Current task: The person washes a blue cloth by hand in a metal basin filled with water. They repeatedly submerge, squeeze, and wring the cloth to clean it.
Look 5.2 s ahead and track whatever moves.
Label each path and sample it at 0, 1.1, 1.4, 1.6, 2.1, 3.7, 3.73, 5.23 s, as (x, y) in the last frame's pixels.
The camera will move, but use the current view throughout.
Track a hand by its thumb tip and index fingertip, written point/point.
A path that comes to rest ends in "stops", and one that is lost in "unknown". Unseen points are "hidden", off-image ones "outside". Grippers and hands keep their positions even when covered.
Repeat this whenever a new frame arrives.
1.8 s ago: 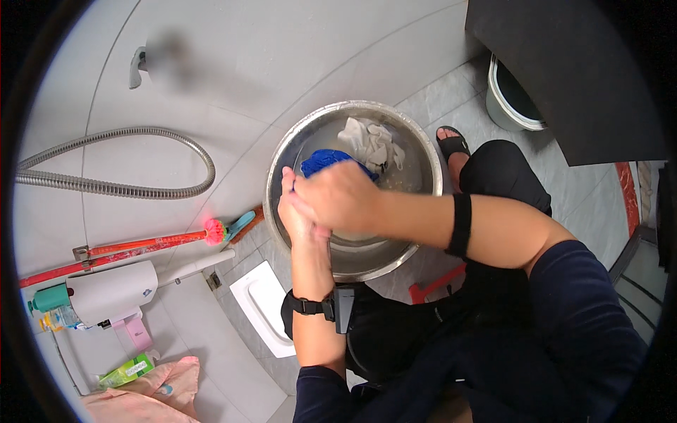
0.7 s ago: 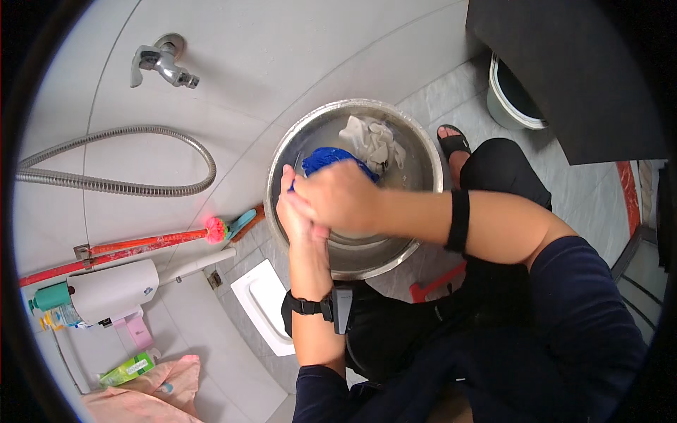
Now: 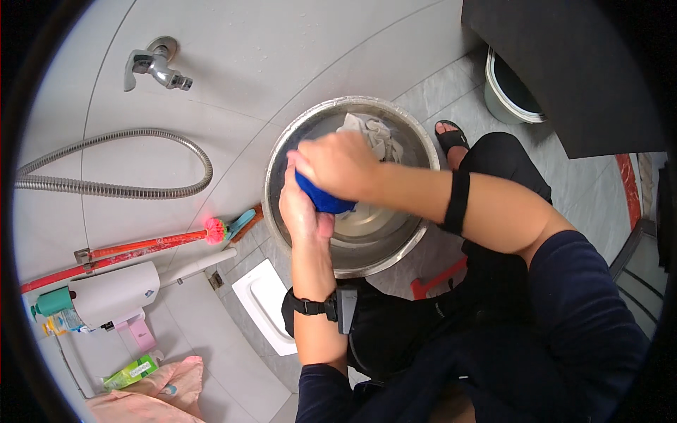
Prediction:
blue cloth: (326, 198) (330, 196) (330, 194) (322, 156) (315, 197) (322, 151) (323, 202) (328, 163)
left hand: (287, 160)/(305, 157) (289, 158)/(308, 158) (290, 158)/(308, 158) (286, 160)/(305, 160) (283, 160)/(302, 155) (287, 165)/(304, 161) (289, 165)/(306, 159) (259, 185)/(292, 170)
right hand: (293, 166)/(314, 168) (294, 164)/(315, 163) (295, 164)/(314, 164) (293, 190)/(311, 184) (294, 173)/(315, 175) (294, 179)/(313, 178) (294, 170)/(315, 170) (277, 204)/(303, 198)

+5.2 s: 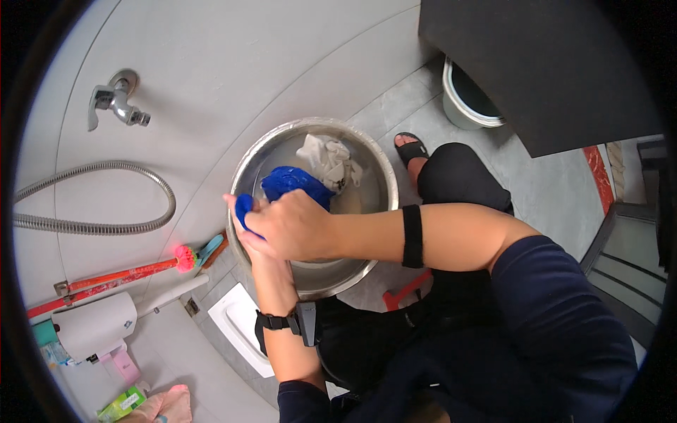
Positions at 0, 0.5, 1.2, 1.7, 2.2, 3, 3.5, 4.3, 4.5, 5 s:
blue cloth: (292, 183) (294, 220) (280, 202) (277, 204) (278, 182) (287, 188) (281, 187) (299, 211) (301, 177) (296, 212)
left hand: (228, 208)/(258, 192) (251, 183)/(277, 170) (227, 187)/(261, 169) (217, 196)/(246, 174) (202, 202)/(219, 185) (253, 191)/(251, 184) (232, 182)/(256, 171) (264, 186)/(280, 179) (241, 190)/(262, 191) (254, 177)/(271, 171)
right hand: (245, 226)/(270, 218) (256, 180)/(278, 182) (255, 161)/(273, 172) (253, 168)/(256, 184) (272, 146)/(271, 152) (275, 172)/(274, 164) (269, 150)/(271, 144) (260, 167)/(284, 172) (257, 218)/(278, 215) (259, 164)/(279, 171)

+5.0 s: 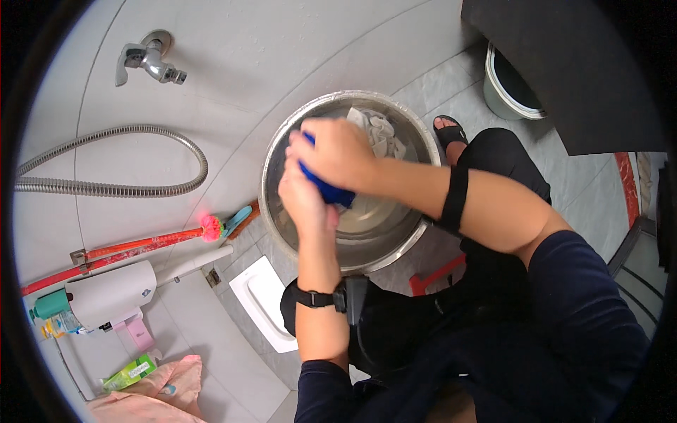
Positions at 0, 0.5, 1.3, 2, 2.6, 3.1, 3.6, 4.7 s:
blue cloth: (329, 189) (306, 169) (335, 177) (320, 171) (337, 175) (339, 167) (326, 172) (330, 161)
left hand: (286, 151)/(304, 146) (278, 163)/(295, 155) (308, 154)/(322, 150) (297, 155)/(310, 151) (304, 147)/(324, 147) (302, 147)/(319, 137) (292, 152)/(317, 146) (297, 154)/(302, 146)
right hand: (293, 137)/(313, 145) (289, 173)/(307, 173) (309, 151)/(331, 151) (317, 175)/(339, 172) (312, 153)/(332, 151) (308, 152)/(327, 142) (308, 195)/(317, 178) (320, 131)/(311, 106)

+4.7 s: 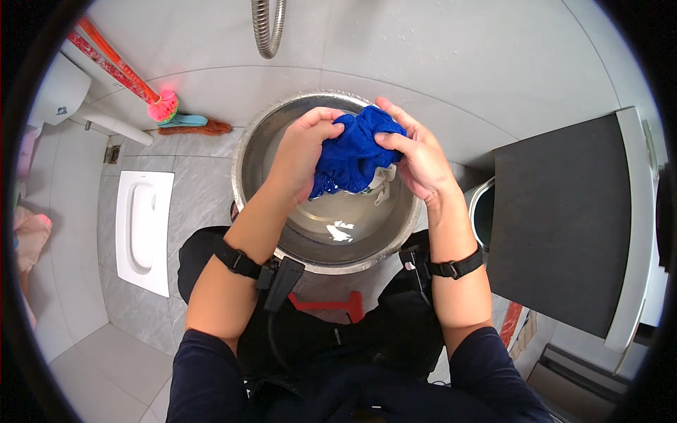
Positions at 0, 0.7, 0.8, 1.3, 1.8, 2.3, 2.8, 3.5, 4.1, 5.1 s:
blue cloth: (354, 153) (354, 156) (364, 153) (336, 145) (355, 155) (344, 148) (344, 144) (352, 164) (341, 141) (336, 145)
left hand: (339, 123)/(347, 121) (336, 108)/(339, 105) (340, 112)/(351, 135) (321, 118)/(339, 137) (344, 124)/(349, 144) (317, 98)/(325, 105) (325, 106)/(345, 125) (351, 118)/(360, 136) (331, 102)/(339, 107) (321, 123)/(330, 131)
right hand: (378, 129)/(377, 102) (366, 137)/(359, 127) (371, 125)/(365, 118) (327, 137)/(334, 149) (371, 105)/(368, 121) (379, 131)/(384, 121) (332, 146)/(341, 137) (367, 111)/(362, 119) (379, 130)/(379, 125) (329, 138)/(338, 152)

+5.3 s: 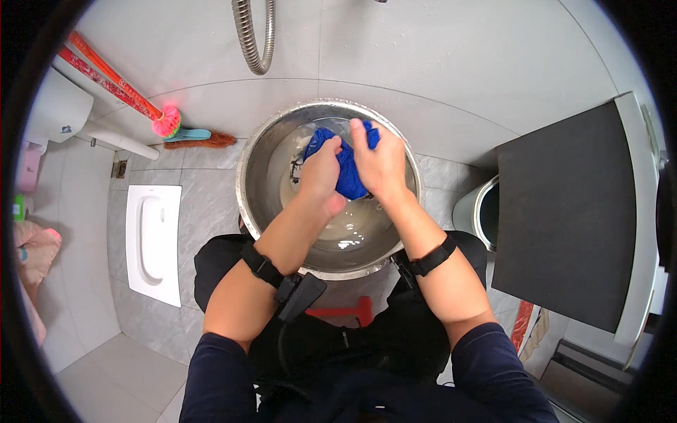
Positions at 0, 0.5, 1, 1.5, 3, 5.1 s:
blue cloth: (347, 164) (325, 166) (328, 152) (352, 157) (346, 169) (337, 164)
left hand: (330, 134)/(338, 143) (306, 120)/(311, 134) (315, 131)/(322, 141) (328, 136)/(337, 143) (327, 142)/(337, 147) (330, 136)/(344, 149)
right hand: (347, 129)/(357, 142) (330, 156)/(333, 163) (318, 156)/(330, 169) (371, 111)/(370, 121) (349, 129)/(353, 150) (318, 166)/(328, 170)

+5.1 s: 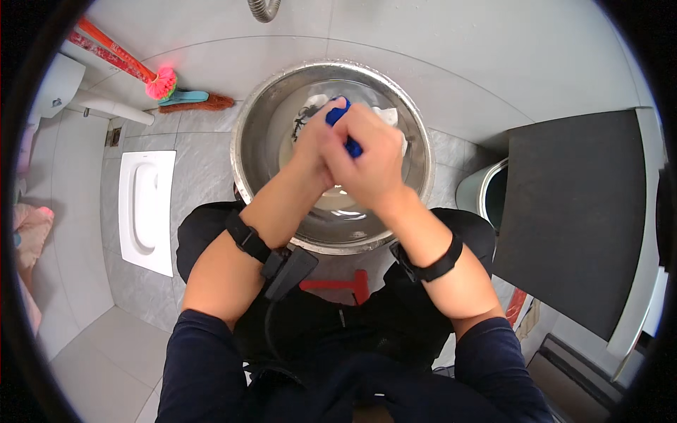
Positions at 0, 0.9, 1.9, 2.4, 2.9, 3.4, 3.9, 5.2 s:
blue cloth: (344, 127) (353, 129) (356, 133) (359, 133) (339, 125) (350, 134) (342, 122) (356, 132)
left hand: (338, 96)/(353, 112) (354, 107)/(358, 126) (348, 108)/(356, 125) (351, 101)/(364, 115) (337, 98)/(343, 113) (341, 107)/(358, 121) (322, 79)/(333, 96) (344, 102)/(361, 114)
right hand: (323, 126)/(335, 132) (360, 92)/(366, 111) (359, 88)/(369, 108) (367, 86)/(369, 111) (322, 125)/(340, 139) (352, 92)/(362, 114) (325, 125)/(341, 118) (347, 104)/(361, 107)

